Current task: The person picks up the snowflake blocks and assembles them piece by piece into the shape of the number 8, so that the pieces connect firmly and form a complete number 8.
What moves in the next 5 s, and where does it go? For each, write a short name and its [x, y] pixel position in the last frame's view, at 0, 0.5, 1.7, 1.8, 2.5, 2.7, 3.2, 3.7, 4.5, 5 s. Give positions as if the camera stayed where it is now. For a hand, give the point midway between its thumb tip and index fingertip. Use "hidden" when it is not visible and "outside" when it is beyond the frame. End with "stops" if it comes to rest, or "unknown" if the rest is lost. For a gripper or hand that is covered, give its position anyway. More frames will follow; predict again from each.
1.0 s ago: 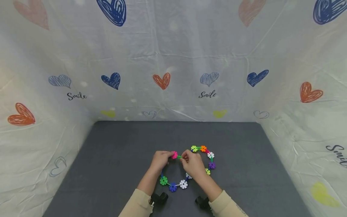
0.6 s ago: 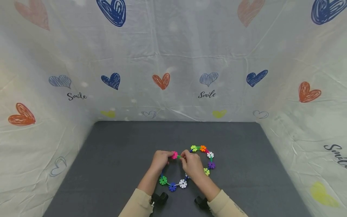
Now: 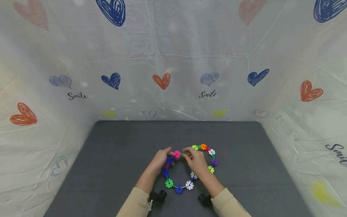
colorful snowflake block figure-eight chain: [190, 168] [190, 166] [185, 163] stops
left hand: [172, 152] [176, 153] [179, 162] stops
right hand: [181, 153] [189, 162] [183, 162] stops

